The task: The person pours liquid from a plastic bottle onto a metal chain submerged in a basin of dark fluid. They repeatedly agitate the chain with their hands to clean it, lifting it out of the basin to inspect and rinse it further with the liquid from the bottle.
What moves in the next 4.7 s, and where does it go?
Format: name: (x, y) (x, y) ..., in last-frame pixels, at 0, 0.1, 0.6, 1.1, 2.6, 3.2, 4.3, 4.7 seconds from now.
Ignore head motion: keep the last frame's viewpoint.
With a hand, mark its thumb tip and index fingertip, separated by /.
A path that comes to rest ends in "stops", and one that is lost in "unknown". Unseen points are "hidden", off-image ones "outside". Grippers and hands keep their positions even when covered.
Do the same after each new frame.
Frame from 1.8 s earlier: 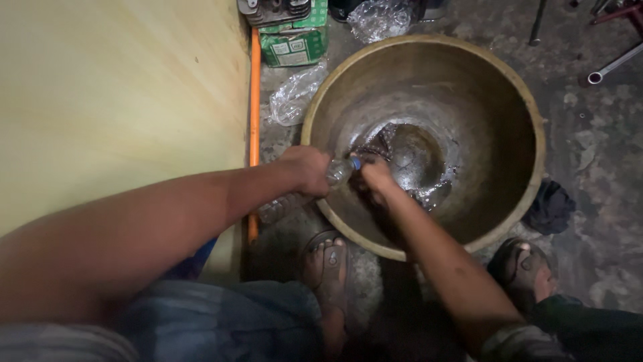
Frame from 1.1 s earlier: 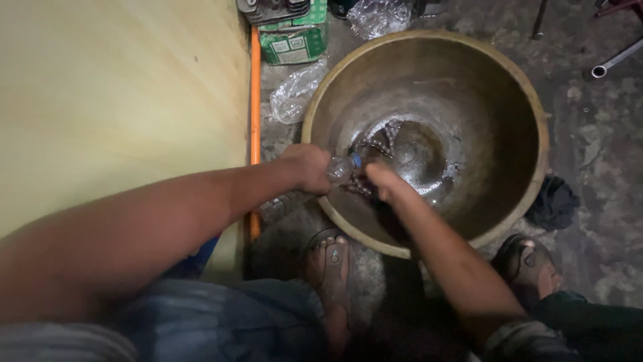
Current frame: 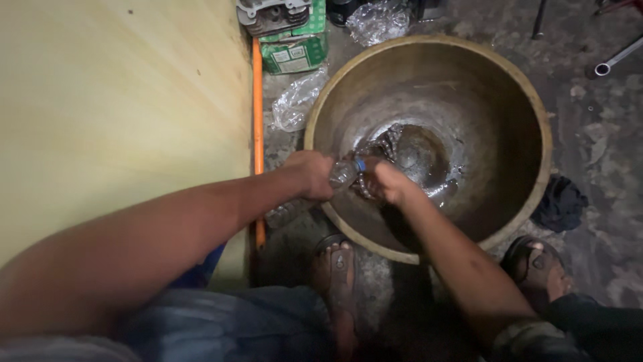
right hand: (360, 162)/(352, 162) (357, 167)/(350, 164) (355, 171)/(346, 164) (356, 170)/(346, 161) (360, 162)/(351, 164) (357, 173)/(347, 166) stops

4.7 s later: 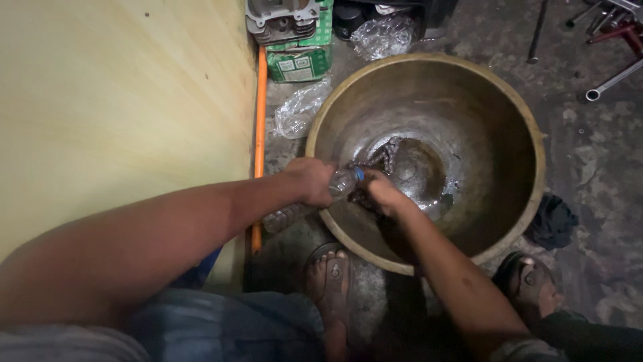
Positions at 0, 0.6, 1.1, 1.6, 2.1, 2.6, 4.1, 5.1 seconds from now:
right hand: (357, 182)/(349, 178) (357, 183)/(351, 167) (366, 158)/(359, 171) (368, 158)/(365, 173) (373, 156)/(365, 168) (366, 154)/(364, 169) (364, 154)/(363, 174) (366, 176)/(358, 177)

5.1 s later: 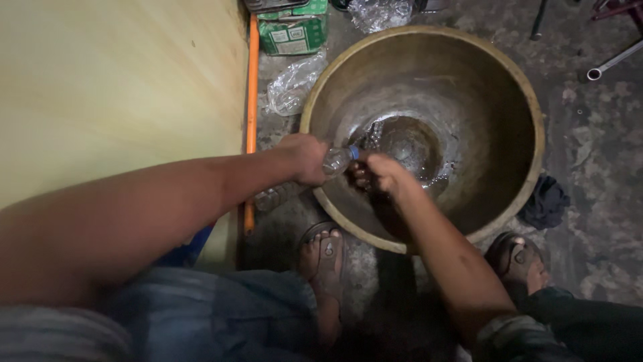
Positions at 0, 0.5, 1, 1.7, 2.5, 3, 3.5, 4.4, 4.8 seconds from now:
right hand: (361, 157)/(353, 158) (354, 154)/(347, 155) (352, 147)/(344, 147) (355, 141)/(342, 141) (367, 132)/(354, 146) (355, 143)/(352, 162) (353, 142)/(339, 145) (354, 147)/(350, 151) (351, 145)/(358, 168)

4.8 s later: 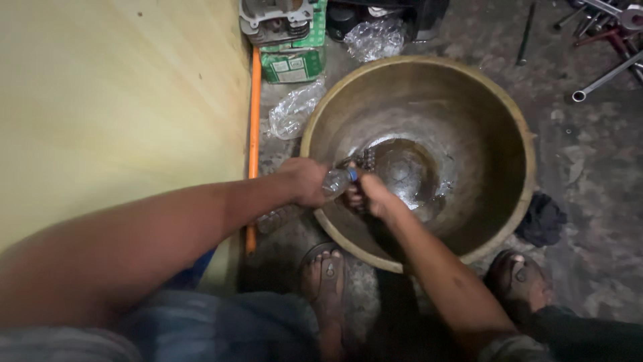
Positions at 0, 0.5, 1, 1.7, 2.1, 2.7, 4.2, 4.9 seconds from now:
right hand: (351, 165)/(358, 187) (354, 158)/(353, 178) (353, 169)/(346, 172) (353, 175)/(344, 177) (350, 183)/(344, 183) (346, 182)/(342, 184) (348, 177)/(345, 184) (355, 159)/(352, 175)

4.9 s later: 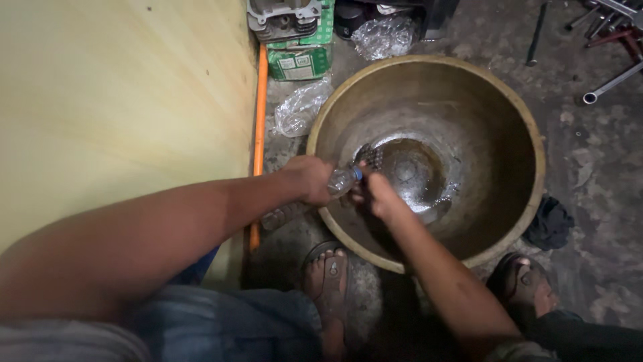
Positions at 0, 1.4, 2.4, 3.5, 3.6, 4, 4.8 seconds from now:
clear plastic bottle with blue cap: (312, 196) (312, 196) (312, 196) (312, 196) (311, 197) (320, 173) (316, 180)
dark metal chain: (367, 164) (366, 166) (365, 168) (378, 161) (380, 159) (399, 155) (394, 161)
left hand: (327, 199)/(326, 176) (326, 200)/(323, 181) (324, 201)/(321, 183) (326, 200)/(323, 180) (328, 200)/(323, 180) (330, 176)/(336, 145) (326, 182)/(334, 145)
right hand: (360, 158)/(356, 175) (355, 178)/(351, 187) (350, 187)/(346, 182) (383, 130)/(382, 139) (392, 116)/(393, 124) (424, 97)/(429, 94) (407, 176)/(414, 168)

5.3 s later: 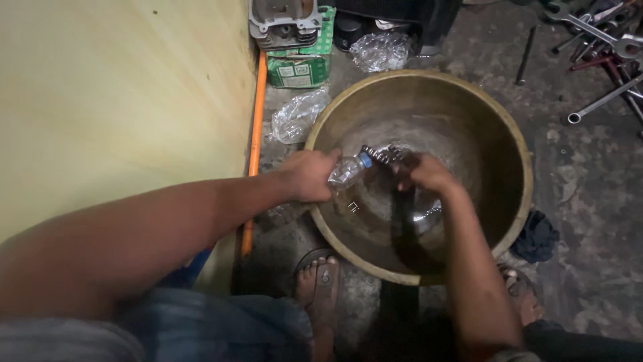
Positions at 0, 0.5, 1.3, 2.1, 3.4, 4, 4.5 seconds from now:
clear plastic bottle with blue cap: (318, 187) (317, 187) (319, 187) (319, 187) (312, 196) stops
dark metal chain: (388, 161) (387, 173) (374, 189) (382, 194) (368, 198) stops
left hand: (327, 192)/(334, 156) (328, 192)/(334, 158) (334, 194)/(335, 160) (335, 193)/(338, 157) (322, 199)/(325, 169) (319, 202)/(316, 184) (319, 200)/(318, 184)
right hand: (403, 175)/(399, 175) (388, 185)/(393, 181) (372, 191)/(374, 169) (374, 182)/(379, 177) (358, 176)/(357, 185) (349, 183)/(343, 184) (354, 182)/(350, 185)

